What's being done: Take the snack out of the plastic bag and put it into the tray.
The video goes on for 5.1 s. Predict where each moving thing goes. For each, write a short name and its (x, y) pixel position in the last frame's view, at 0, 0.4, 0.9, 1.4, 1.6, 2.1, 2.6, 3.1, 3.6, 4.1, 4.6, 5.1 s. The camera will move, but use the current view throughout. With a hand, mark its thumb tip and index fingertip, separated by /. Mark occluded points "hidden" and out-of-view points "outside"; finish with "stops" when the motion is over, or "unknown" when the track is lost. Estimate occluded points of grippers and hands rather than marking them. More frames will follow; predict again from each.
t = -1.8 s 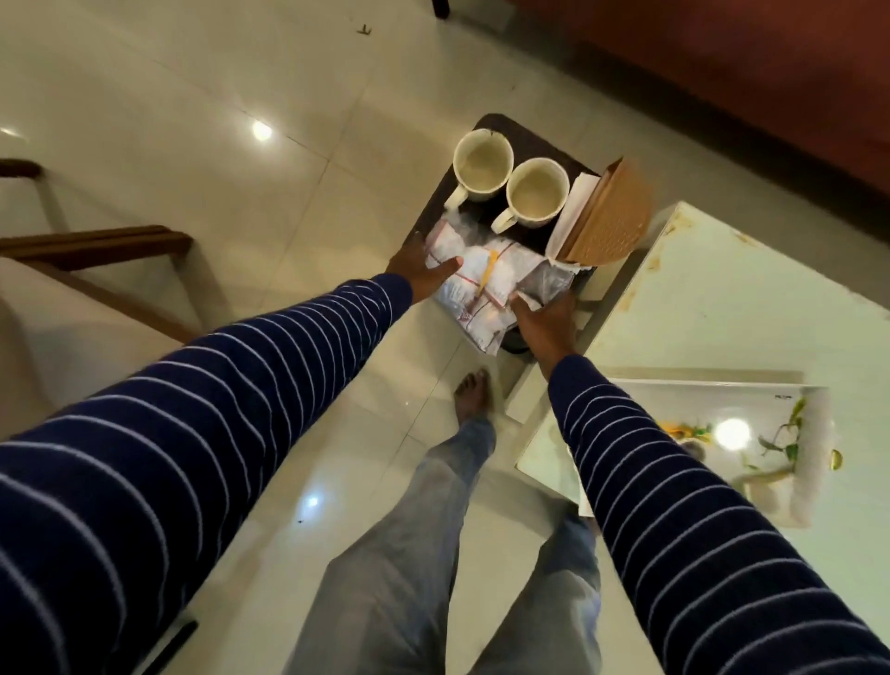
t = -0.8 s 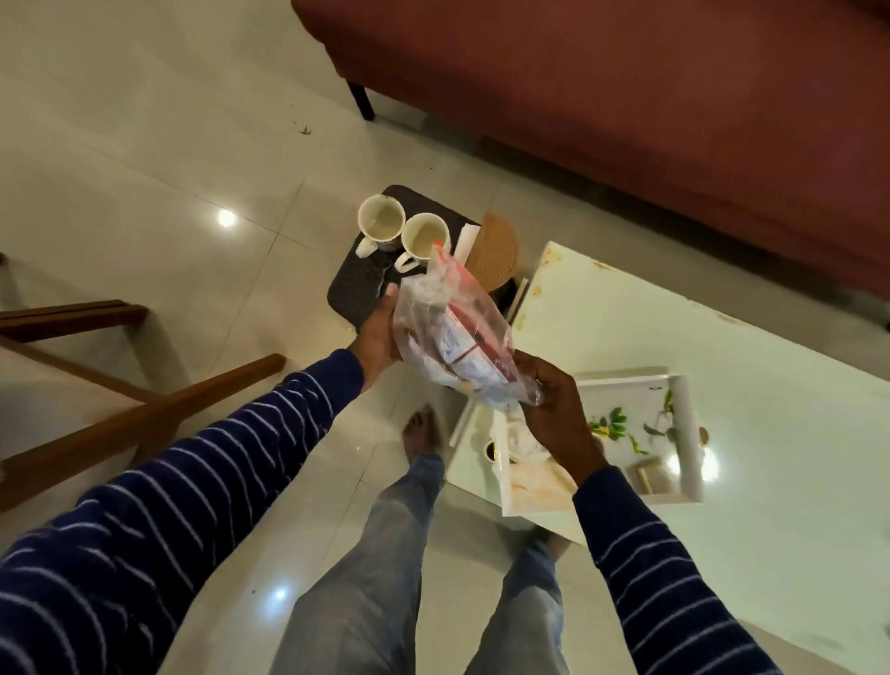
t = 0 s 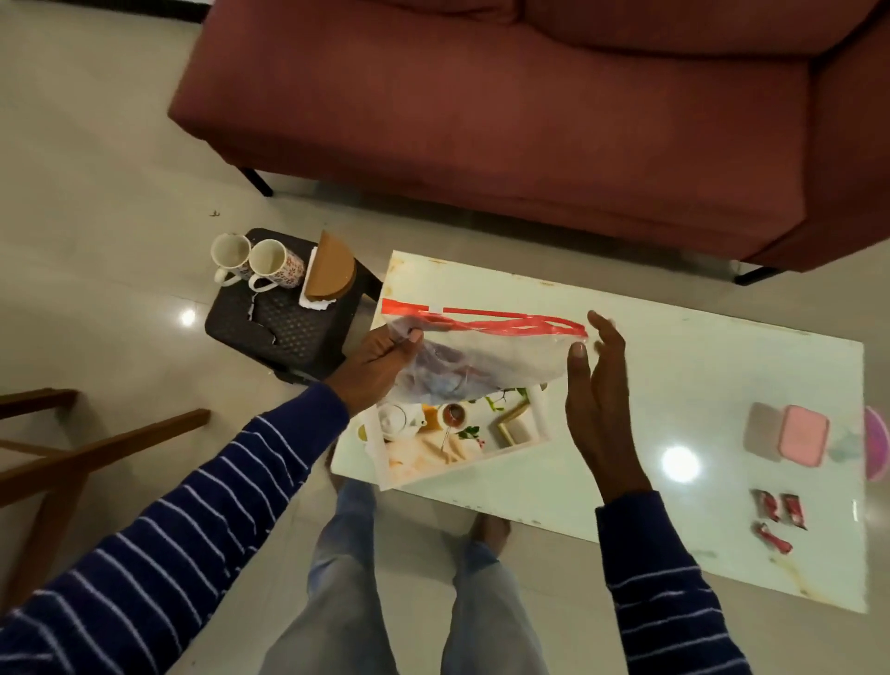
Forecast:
clear plastic bag with red zipper: (473, 355) (466, 381) (417, 379) (386, 351) (392, 348) (395, 384) (455, 430) (467, 402) (431, 415) (421, 442) (419, 439) (422, 414)
left hand: (421, 335)/(450, 328) (432, 353)/(457, 340) (389, 317)/(404, 333) (282, 291)/(309, 315) (294, 291)/(314, 318) (339, 302)/(338, 303) (419, 364)/(429, 375) (386, 384)/(396, 392) (418, 430)/(423, 443) (395, 446)/(405, 464) (409, 446)/(407, 461) (386, 417)/(383, 431)
right hand: (580, 346)/(588, 314) (507, 361)/(492, 360) (414, 331)/(407, 317) (481, 341)/(475, 333) (515, 361)/(509, 352) (421, 357)/(416, 359) (430, 385)/(421, 392) (522, 346)/(524, 353) (457, 430)/(444, 418) (463, 459)/(443, 450) (432, 455)/(424, 450) (532, 324)/(527, 319)

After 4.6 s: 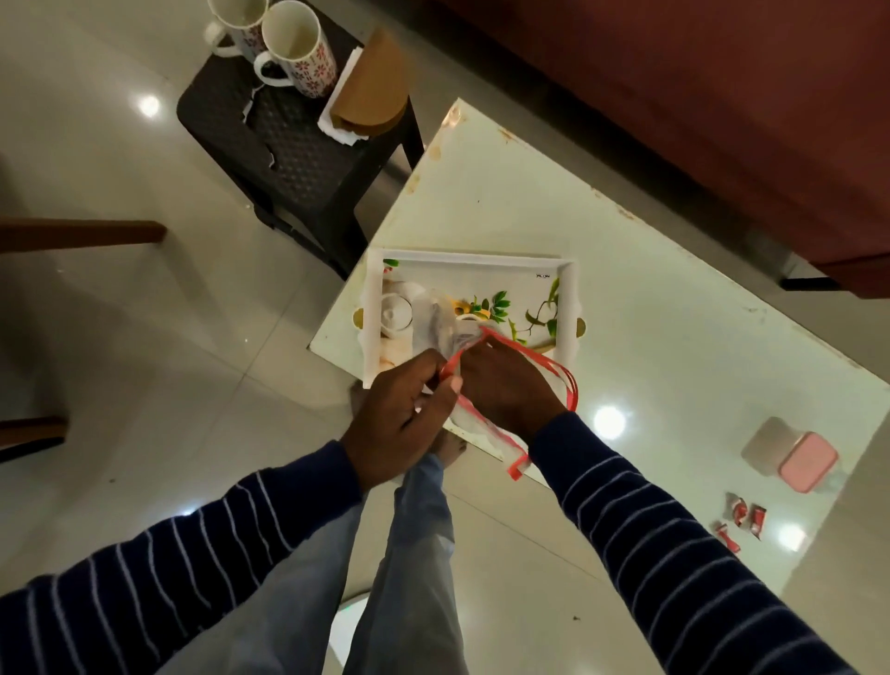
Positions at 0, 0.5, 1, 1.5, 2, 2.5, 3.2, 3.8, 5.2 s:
clear plastic bag with red zipper: (466, 365) (467, 329) (480, 335) (491, 329) (484, 336) (477, 341) (500, 355) (507, 364) (499, 385)
red and yellow aloo bhujia packet: hidden (628, 280) (559, 306) (562, 297) stops
salted peanuts packet: hidden (452, 336) (456, 335) (472, 339) hidden hidden (554, 393) (564, 352) (560, 361)
left hand: (457, 372)/(450, 391) (423, 321)/(417, 338) (442, 339)/(431, 350) (462, 341)/(451, 354) (489, 377)/(484, 385) (472, 369)/(463, 377) (476, 343)/(465, 359) (494, 365)/(479, 378) (521, 439)/(510, 442)
right hand: (460, 382)/(451, 372) (695, 268)/(694, 258) (577, 287)/(576, 285) (530, 353)/(504, 345) unknown

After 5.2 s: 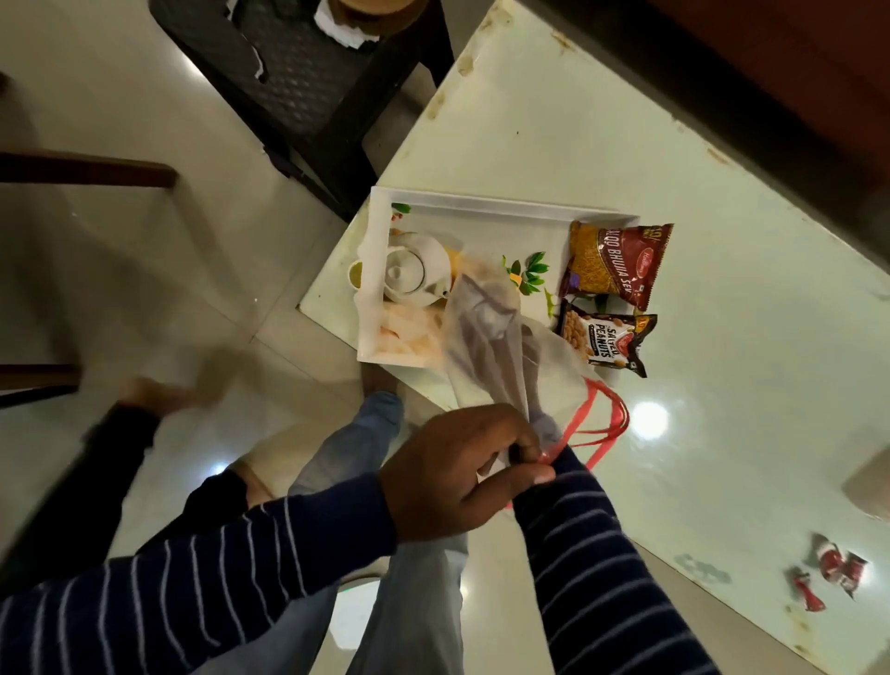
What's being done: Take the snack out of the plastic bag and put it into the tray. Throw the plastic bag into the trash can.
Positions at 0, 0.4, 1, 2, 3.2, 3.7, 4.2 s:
clear plastic bag with red zipper: (517, 369) (504, 318) (465, 339) (438, 341) hidden hidden (825, 565)
red and yellow aloo bhujia packet: hidden (518, 404) (767, 367) (575, 290) stops
left hand: (543, 451)/(526, 454) (503, 356)/(482, 366) (405, 324)/(395, 309) (381, 337)/(376, 334) unknown

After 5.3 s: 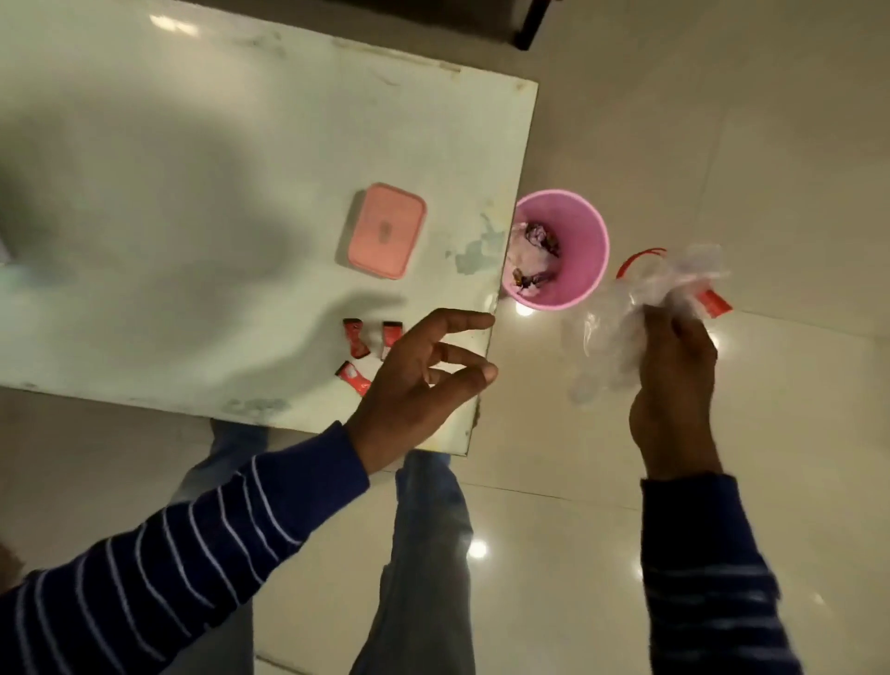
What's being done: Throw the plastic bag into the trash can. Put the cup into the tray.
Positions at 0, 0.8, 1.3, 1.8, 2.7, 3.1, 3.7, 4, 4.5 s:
clear plastic bag with red zipper: (647, 309) (520, 255) (520, 255) hidden hidden hidden hidden hidden hidden
left hand: (495, 371)/(492, 322) (389, 309)/(395, 295) (102, 290)/(95, 244) outside outside outside outside outside outside
right hand: (651, 303)/(639, 289) (557, 281)/(587, 253) (496, 387)/(522, 347) outside outside outside outside outside outside

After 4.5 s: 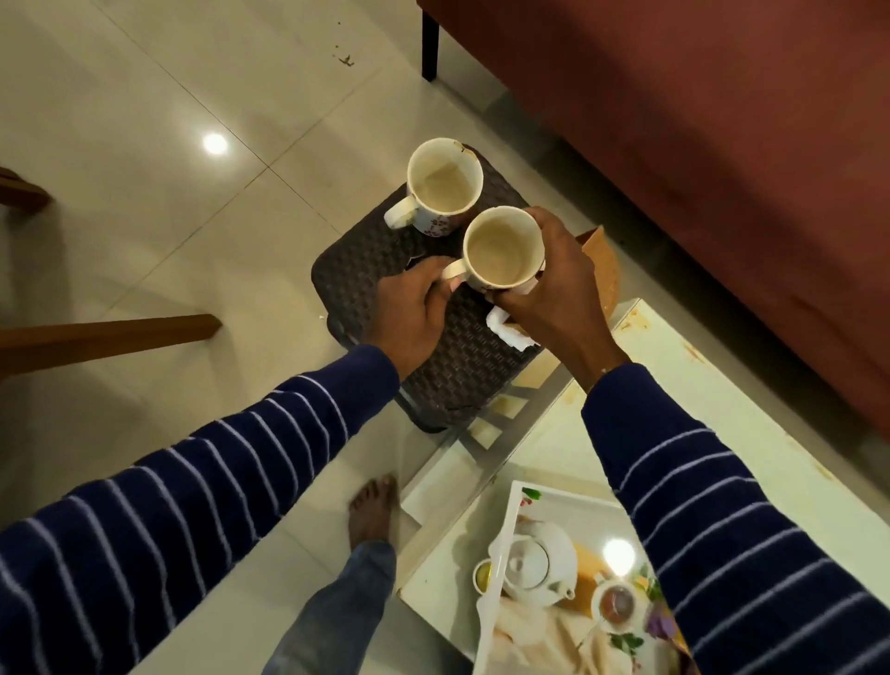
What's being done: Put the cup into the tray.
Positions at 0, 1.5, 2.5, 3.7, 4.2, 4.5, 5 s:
white floral mug: (502, 250) (577, 568) stops
white floral mug: (445, 182) (445, 182) (445, 182) (500, 363) outside outside (574, 670)
left hand: (450, 278)/(451, 263) (529, 564)/(540, 530) (403, 247)/(362, 191) (437, 400)/(430, 370) outside outside (526, 673)/(531, 638)
right hand: (477, 283)/(519, 220) (554, 591)/(608, 554) (493, 242)/(510, 197) (480, 411)/(521, 323) outside outside/(595, 672) outside/(584, 632)

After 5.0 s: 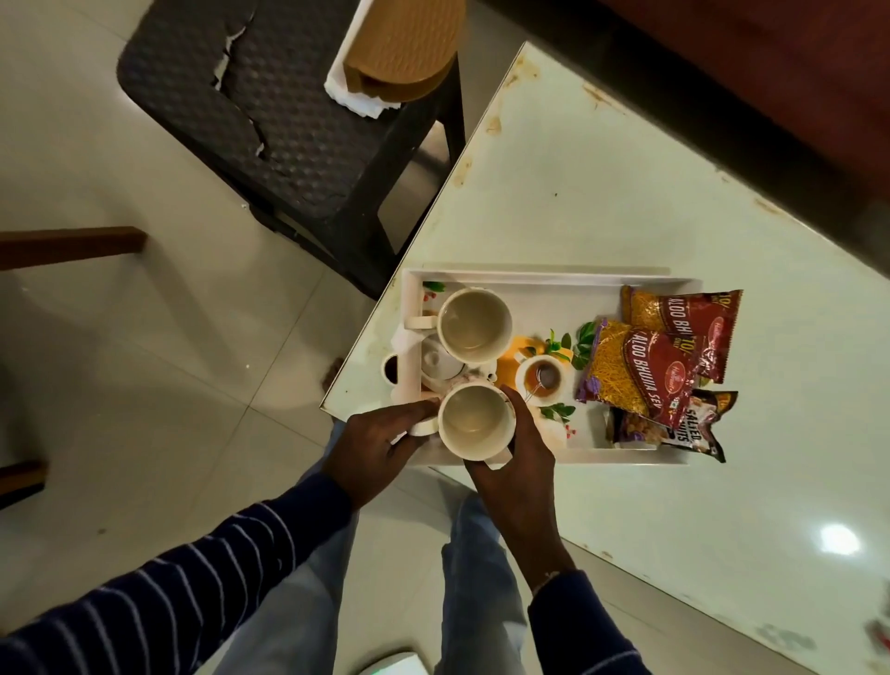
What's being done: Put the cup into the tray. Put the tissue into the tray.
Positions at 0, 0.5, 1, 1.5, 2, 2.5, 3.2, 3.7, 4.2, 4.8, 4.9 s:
brown semicircular napkin holder: (406, 40) (406, 40) (406, 40) (413, 6) outside (506, 176) (579, 378) (561, 386) (565, 372) (559, 335) (559, 335)
left hand: (429, 430)/(435, 404) (421, 440)/(415, 390) (304, 178)/(295, 160) (384, 23)/(375, 13) (352, 16)/outside (460, 165)/(510, 104) (560, 333)/(600, 338) (543, 335)/(580, 343) (543, 343)/(587, 311) (338, 45)/(319, 36) (336, 37)/(321, 39)
right hand: (450, 438)/(490, 391) (507, 468)/(536, 398) (529, 194)/(563, 149) (434, 26)/(424, 34) outside (478, 205)/(558, 131) (565, 410)/(608, 393) (540, 407)/(581, 400) (543, 403)/(592, 385) (458, 178)/(482, 152) (420, 139)/(440, 119)

